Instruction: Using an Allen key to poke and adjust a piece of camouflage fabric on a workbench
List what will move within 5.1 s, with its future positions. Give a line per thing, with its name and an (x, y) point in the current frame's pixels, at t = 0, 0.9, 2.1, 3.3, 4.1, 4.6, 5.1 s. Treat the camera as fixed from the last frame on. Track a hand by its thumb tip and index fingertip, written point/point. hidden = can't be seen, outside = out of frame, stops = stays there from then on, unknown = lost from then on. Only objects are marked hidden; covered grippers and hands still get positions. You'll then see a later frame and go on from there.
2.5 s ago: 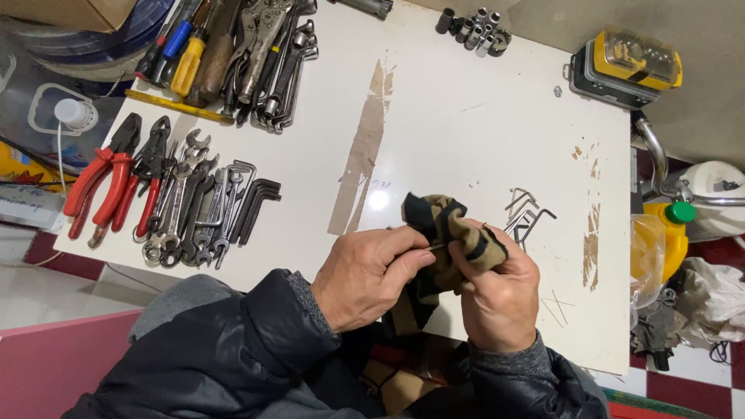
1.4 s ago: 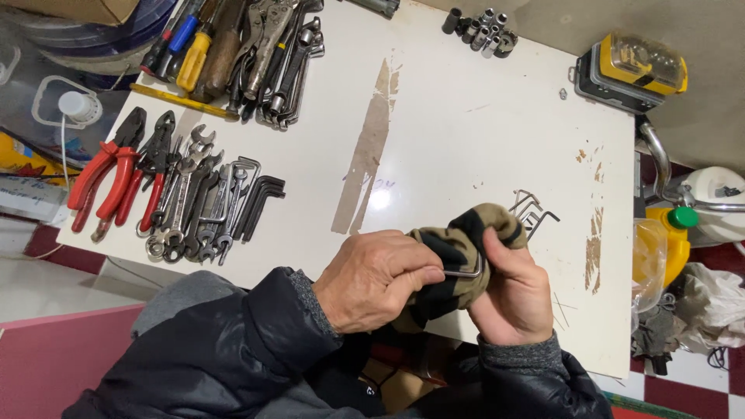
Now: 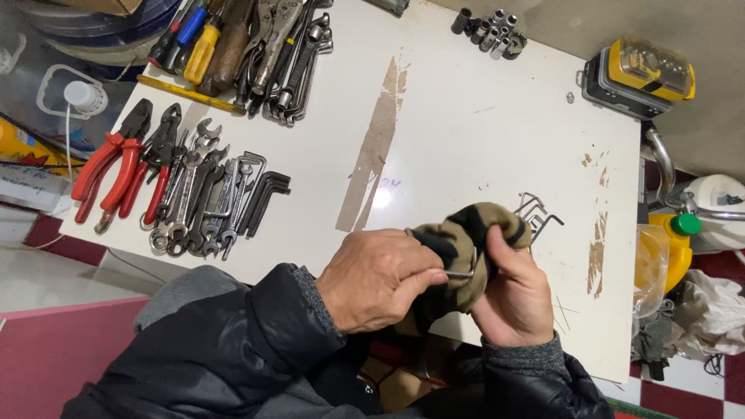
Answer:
camouflage cloth: (461, 253) (471, 242) (454, 256) (456, 261) (456, 257) (450, 249) (447, 243)
silver Allen key: (452, 274) (450, 255) (436, 255) (434, 239) (425, 229) (422, 258) (420, 258)
left hand: (444, 271)/(427, 281) (437, 255)/(433, 273) (436, 259)/(443, 273) (431, 245)/(436, 261) (423, 235)/(430, 254) (431, 247)/(436, 269) (430, 250)/(434, 270)
right hand: (492, 234)/(477, 213) (531, 230)/(480, 198) (464, 253)/(466, 236) (478, 253)/(486, 248) (482, 251)/(492, 243) (461, 247)/(463, 238) (456, 246)/(460, 233)

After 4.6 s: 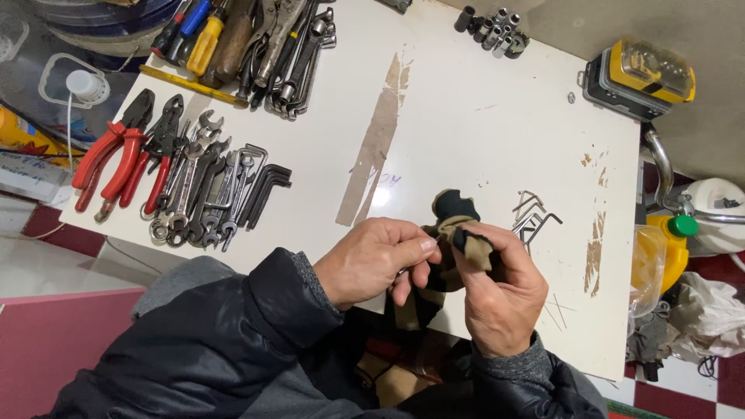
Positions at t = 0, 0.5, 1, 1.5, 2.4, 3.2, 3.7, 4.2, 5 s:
silver Allen key: (424, 254) (422, 253) (430, 222) (442, 245) (445, 264) (446, 267) (444, 259) (442, 256) (438, 256)
left hand: (433, 243)/(437, 265) (432, 245)/(436, 266) (428, 232)/(434, 248) (439, 254)/(446, 250) (444, 265)/(435, 271) (442, 269)/(441, 269) (440, 260)/(436, 263) (438, 257)/(429, 264) (439, 256)/(422, 264)
right hand: (463, 243)/(465, 235) (459, 242)/(462, 229) (475, 247)/(488, 231) (491, 254)/(499, 228) (489, 264)/(491, 241) (482, 260)/(485, 239) (481, 261)/(485, 240) (486, 252)/(493, 237) (465, 264)/(466, 244)

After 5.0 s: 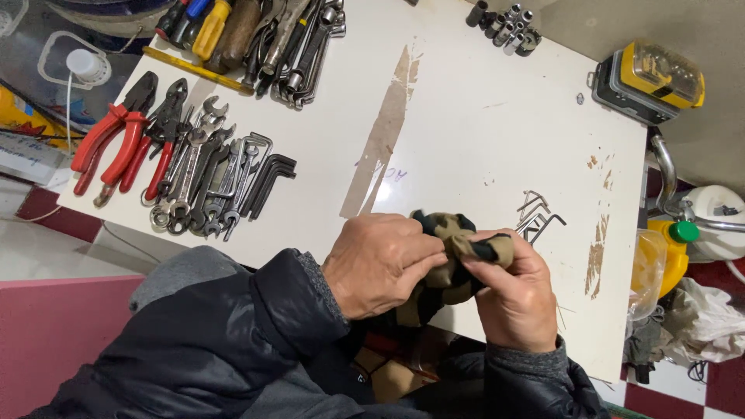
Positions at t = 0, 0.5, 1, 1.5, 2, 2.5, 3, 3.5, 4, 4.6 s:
camouflage cloth: (455, 250) (463, 248) (465, 248) (466, 247) (470, 256) (470, 245) (468, 251) (463, 246) (458, 237) (461, 243)
silver Allen key: (445, 253) (447, 249) (450, 258) (454, 263) (463, 267) (453, 251) (446, 232) (446, 244) (432, 264) (438, 248)
left hand: (446, 253)/(428, 260) (446, 251)/(436, 253) (448, 258)/(430, 261) (449, 263)/(443, 263) (450, 263)/(455, 278) (452, 255)/(448, 278) (441, 241)/(446, 261) (443, 246)/(446, 269) (448, 250)/(448, 273) (445, 243)/(450, 265)
right hand: (471, 261)/(473, 242) (485, 255)/(489, 239) (489, 245)/(497, 226) (489, 242)/(495, 225) (504, 264)/(502, 246) (484, 255)/(496, 233) (490, 252)/(497, 234) (476, 254)/(488, 236) (466, 255)/(473, 236) (475, 253)/(485, 236)

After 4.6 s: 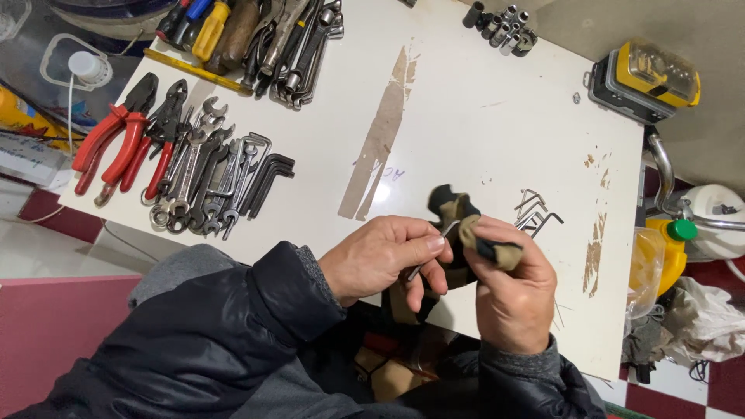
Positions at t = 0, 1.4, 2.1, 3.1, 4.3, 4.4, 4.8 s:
camouflage cloth: (459, 241) (458, 256) stops
silver Allen key: (435, 246) (452, 258) (448, 254) (451, 250) stops
left hand: (442, 241)/(447, 263) (445, 259)/(441, 270) (445, 258)/(446, 264) (439, 251)/(437, 277) (447, 254)/(446, 265) (445, 252)/(452, 259) (448, 255)/(445, 271)
right hand: (472, 251)/(482, 234) (481, 268)/(484, 247) (492, 261)/(497, 236) (487, 250)/(496, 228) (471, 242)/(484, 222) (477, 242)/(490, 220) (478, 240)/(493, 217)

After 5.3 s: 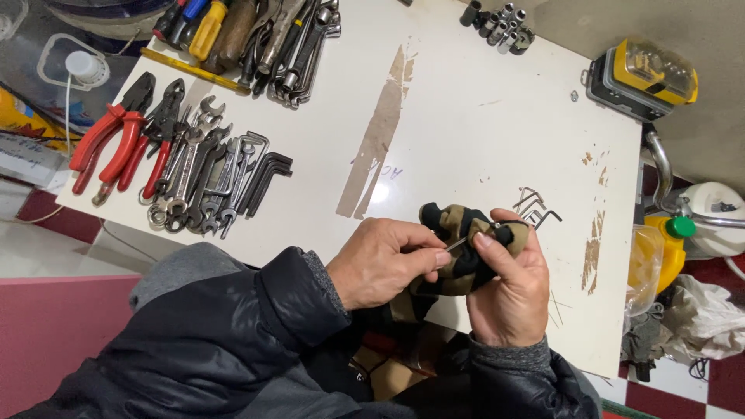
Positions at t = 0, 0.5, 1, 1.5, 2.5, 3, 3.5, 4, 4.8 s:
left hand: (449, 254)/(451, 264) (449, 256)/(445, 276) (450, 261)/(443, 268) (449, 257)/(444, 275) (446, 259)/(442, 270) (443, 254)/(450, 272) (446, 251)/(445, 268) (444, 247)/(439, 269) (448, 249)/(436, 271)
right hand: (479, 238)/(496, 213) (485, 239)/(501, 213) (479, 239)/(494, 216) (487, 239)/(504, 215) (475, 241)/(497, 217) (483, 241)/(496, 214) (481, 240)/(494, 219) (476, 241)/(495, 224) (470, 246)/(488, 231)

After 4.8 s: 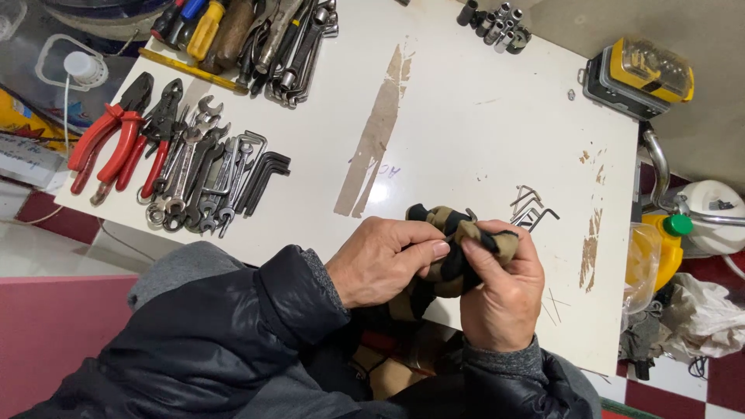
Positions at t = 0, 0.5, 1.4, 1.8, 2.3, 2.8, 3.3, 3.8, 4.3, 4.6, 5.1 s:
right hand: (467, 243)/(484, 229) (467, 243)/(484, 232) (477, 237)/(494, 230) (472, 238)/(489, 230) (465, 238)/(481, 234) (460, 241)/(479, 232) (456, 242)/(478, 235) (464, 244)/(486, 234) (460, 243)/(482, 235) (477, 237)/(500, 237) (471, 241)/(495, 231)

